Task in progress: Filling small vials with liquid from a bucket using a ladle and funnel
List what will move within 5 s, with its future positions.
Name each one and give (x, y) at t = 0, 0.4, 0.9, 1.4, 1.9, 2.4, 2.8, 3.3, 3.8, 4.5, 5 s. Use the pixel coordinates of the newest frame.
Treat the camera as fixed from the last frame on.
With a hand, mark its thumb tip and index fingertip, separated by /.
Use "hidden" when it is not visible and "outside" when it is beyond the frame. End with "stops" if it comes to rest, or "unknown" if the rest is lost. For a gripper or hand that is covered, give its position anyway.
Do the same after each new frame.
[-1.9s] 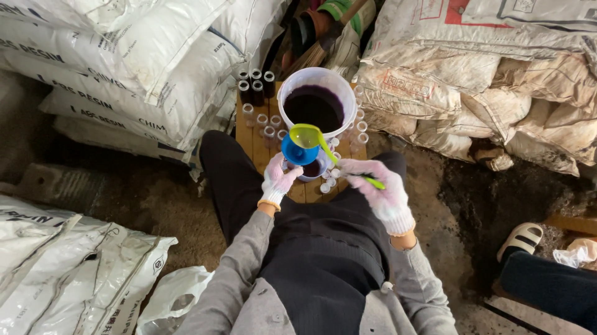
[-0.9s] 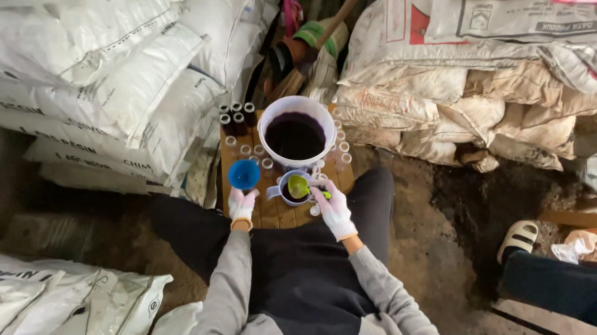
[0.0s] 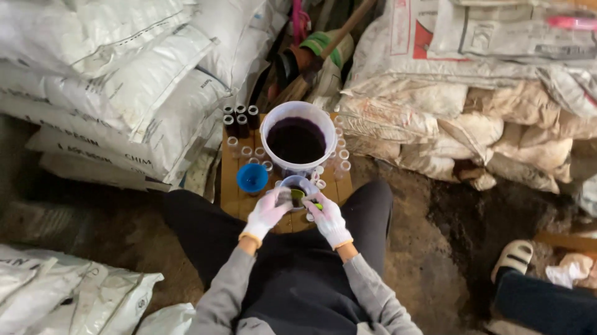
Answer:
green plastic ladle: (304, 198) (307, 199) (311, 210) (309, 206) (328, 160) (328, 125) (307, 129) (304, 137) (324, 131) (316, 114) (319, 118)
translucent blue measuring jug: (296, 193) (299, 195) (299, 210) (302, 210) (297, 182) (275, 134) (274, 127) (274, 126) (274, 124) stops
left hand: (292, 205)/(289, 190) (291, 196)/(282, 188) (286, 204)/(282, 208) (285, 208)/(284, 210) (277, 170)/(279, 175) (255, 123)/(251, 132) (253, 117)/(252, 127) (253, 115)/(252, 126) (255, 109)/(252, 121) (258, 105)/(251, 120) (258, 105)/(253, 119)
right hand: (306, 203)/(307, 200) (305, 205)/(307, 204) (328, 191)/(326, 193) (317, 230)/(313, 227) (386, 154)/(378, 156) (333, 116)/(332, 114) (302, 136)/(299, 131) (307, 134)/(304, 129) (316, 130)/(316, 127) (334, 137)/(330, 130) (321, 143)/(318, 135)

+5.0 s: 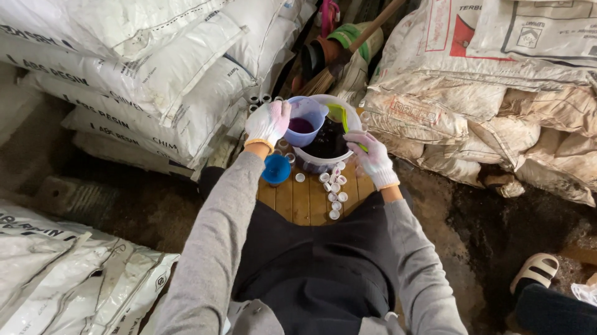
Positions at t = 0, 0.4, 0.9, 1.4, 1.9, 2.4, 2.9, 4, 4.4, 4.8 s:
green plastic ladle: (345, 121) (345, 151) (344, 123) (349, 113) (343, 143) (359, 125) (360, 98) (345, 86) (348, 80) (345, 92)
right hand: (345, 146)/(343, 138) (357, 138)/(358, 139) (369, 147)/(366, 140) (356, 145)/(357, 137) (356, 144)/(355, 139) (405, 114)/(403, 114) (422, 82)/(419, 82) (401, 83)/(402, 88) (404, 89)/(408, 90) (396, 117)/(395, 114)

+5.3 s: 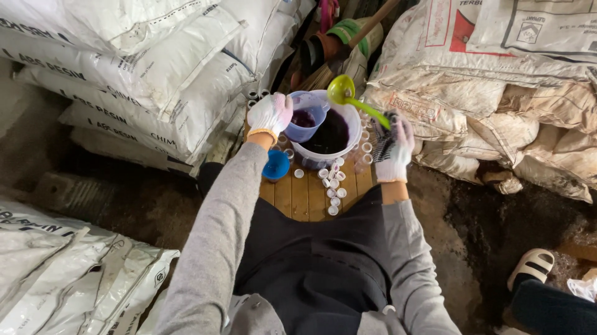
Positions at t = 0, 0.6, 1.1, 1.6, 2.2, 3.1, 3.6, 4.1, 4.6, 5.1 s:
green plastic ladle: (354, 102) (345, 140) (332, 127) (339, 141) (341, 139) (371, 101) (344, 103) (340, 105) (326, 109) (372, 116)
left hand: (288, 98)/(279, 109) (288, 101)/(279, 109) (287, 103)/(279, 108) (290, 103)/(282, 106) (290, 95)/(280, 108) (292, 106)/(283, 114) (289, 104)/(283, 116) (289, 101)/(282, 114) (289, 104)/(282, 114) (291, 113)/(283, 120)
right hand: (397, 119)/(397, 116) (339, 142)/(338, 135) (333, 133)/(331, 123) (350, 125)/(349, 123) (357, 126)/(357, 122) (429, 77)/(424, 85) (386, 84)/(389, 87) (356, 109)/(365, 97) (349, 135)/(348, 124) (406, 124)/(410, 123)

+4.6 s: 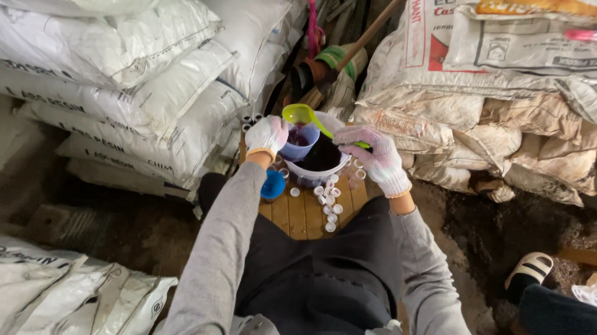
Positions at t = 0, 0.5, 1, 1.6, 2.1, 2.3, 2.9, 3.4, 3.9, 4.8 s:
green plastic ladle: (317, 124) (360, 130) (334, 151) (329, 166) (331, 149) (337, 141) (326, 162) (329, 144) (329, 161) (325, 152)
right hand: (339, 147)/(338, 136) (391, 136)/(395, 135) (337, 155)/(338, 147) (350, 158)/(347, 162) (340, 170)/(336, 160) (338, 172)/(335, 161) (345, 158)/(343, 156) (330, 164)/(326, 157) (334, 149)/(334, 150) (318, 149)/(318, 146)

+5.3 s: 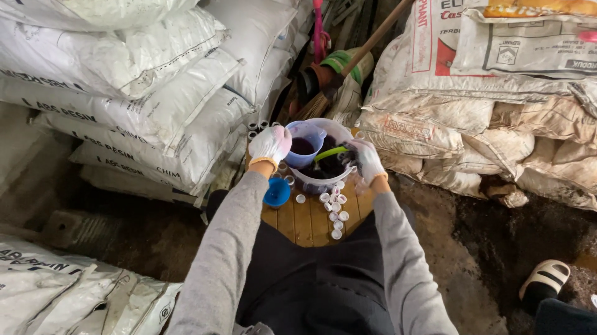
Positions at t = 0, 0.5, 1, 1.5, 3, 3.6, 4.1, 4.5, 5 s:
green plastic ladle: (329, 153) (347, 134) (344, 158) (353, 148) (342, 113) (344, 116) (347, 116) (368, 116) (339, 148)
right hand: (348, 139)/(348, 137) (368, 162)/(365, 151) (359, 172)/(359, 166) (392, 143)/(386, 145) (394, 119)/(387, 122) (397, 138)/(393, 136) (389, 154)/(388, 145) (403, 145)/(398, 138) (338, 160)/(339, 153)

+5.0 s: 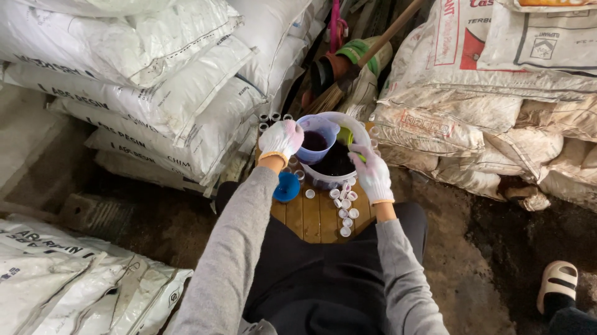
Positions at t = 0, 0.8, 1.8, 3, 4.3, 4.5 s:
green plastic ladle: (351, 142) (340, 144) (349, 136) (358, 154) (359, 90) (368, 97)
right hand: (350, 155)/(350, 148) (344, 158)/(342, 149) (370, 166)/(370, 156) (402, 148)/(395, 148) (404, 132)/(402, 122) (399, 131)/(394, 122)

